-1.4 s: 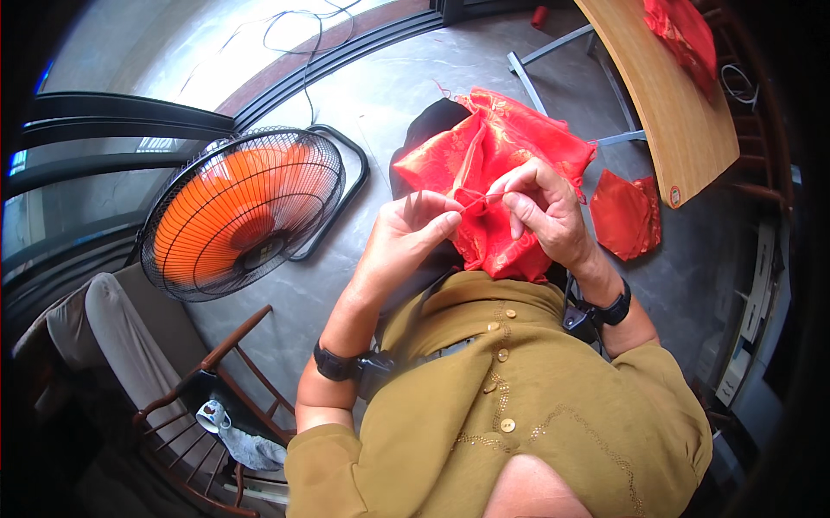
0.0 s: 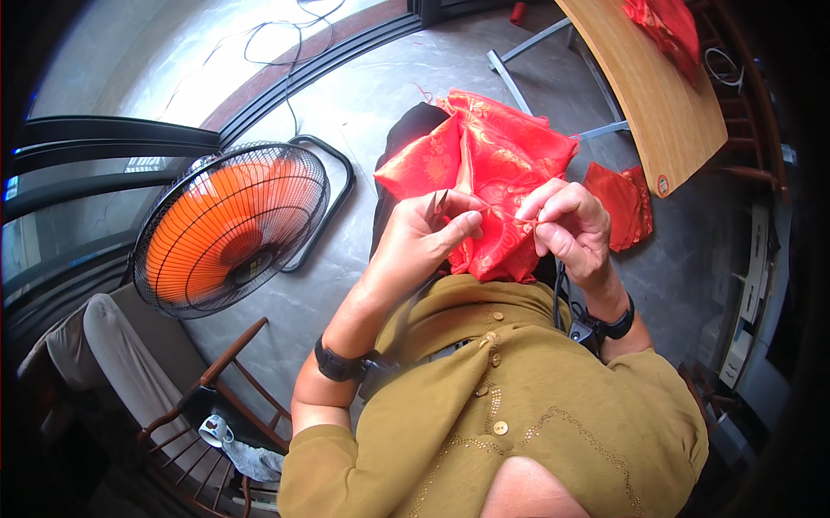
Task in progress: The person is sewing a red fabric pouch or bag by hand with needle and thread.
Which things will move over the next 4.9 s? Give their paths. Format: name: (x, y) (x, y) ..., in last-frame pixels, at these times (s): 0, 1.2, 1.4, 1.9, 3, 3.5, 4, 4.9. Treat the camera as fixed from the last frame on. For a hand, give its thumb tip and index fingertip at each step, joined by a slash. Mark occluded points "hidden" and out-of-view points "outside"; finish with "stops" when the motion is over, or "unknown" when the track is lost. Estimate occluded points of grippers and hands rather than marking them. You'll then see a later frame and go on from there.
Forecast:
needle with red thread: (508, 216) (492, 206) (489, 205) (491, 223) (470, 226) (458, 226) (461, 223) (474, 228)
small thread snips: (436, 207) hidden hidden hidden hidden (395, 235) (397, 233) hidden
left hand: (477, 217)/(480, 210) (475, 220)/(474, 208) (470, 222)/(470, 211) (468, 227)/(473, 222) (443, 240)/(445, 234) (435, 236)/(439, 230) (437, 234)/(441, 230) (451, 240)/(458, 230)
right hand: (545, 227)/(544, 222) (559, 182)/(556, 163) (526, 195)/(529, 177) (516, 213)/(520, 212) (500, 231)/(500, 224) (474, 231)/(485, 214) (486, 222)/(491, 217) (495, 224)/(496, 223)

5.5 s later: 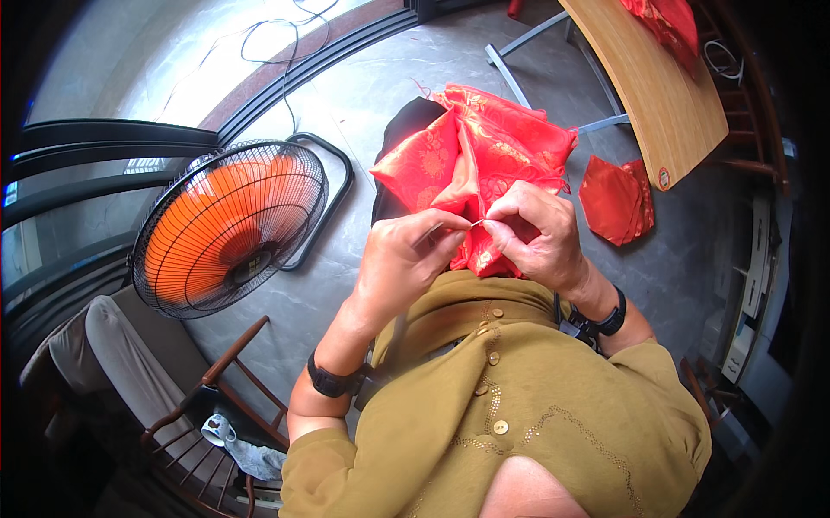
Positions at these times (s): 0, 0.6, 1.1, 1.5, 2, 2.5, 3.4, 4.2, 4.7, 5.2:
needle with red thread: (477, 224) (475, 223) (441, 206) (450, 204) (467, 194) (489, 223) (476, 230) (465, 219) (477, 225) (514, 239)
small thread snips: hidden (415, 215) (376, 218) (376, 214) (392, 199) (413, 221) (400, 223) (396, 220) (419, 228) (371, 243)
left hand: (457, 235)/(459, 227) (462, 224)/(467, 215) (421, 219)/(430, 215) (420, 215)/(426, 213) (432, 197)/(450, 199) (458, 235)/(465, 232) (441, 238)/(441, 234) (438, 242)/(443, 205) (464, 243)/(466, 226) (409, 241)/(413, 233)
right hand: (494, 221)/(499, 217) (489, 224)/(494, 218) (459, 209)/(455, 192) (472, 200)/(474, 200) (491, 203)/(499, 202) (524, 220)/(528, 220) (544, 195)/(541, 175) (492, 222)/(486, 215) (502, 233)/(491, 222) (578, 187)/(576, 189)

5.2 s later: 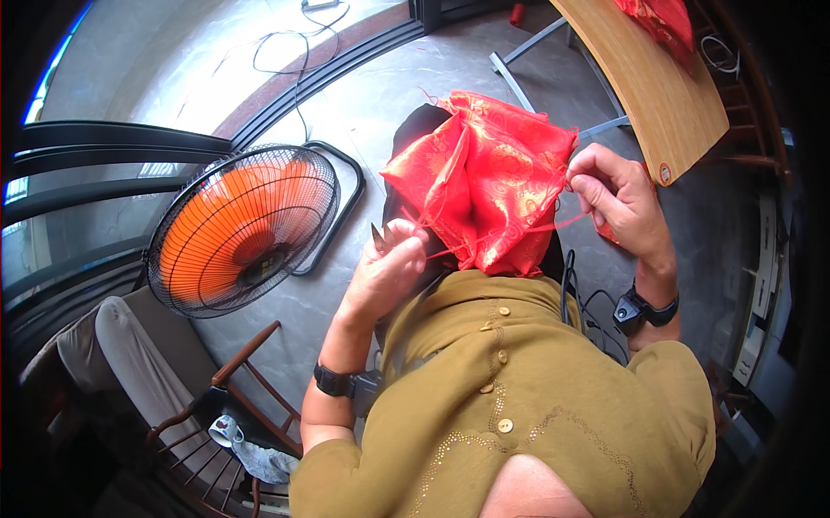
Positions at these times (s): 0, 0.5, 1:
needle with red thread: (519, 233) (588, 201) (467, 230)
left hand: (418, 238)/(422, 231) (417, 225)/(437, 228) (405, 215)/(411, 216)
right hand: (578, 180)/(576, 183) (753, 172)/(746, 154) (602, 170)/(598, 167)

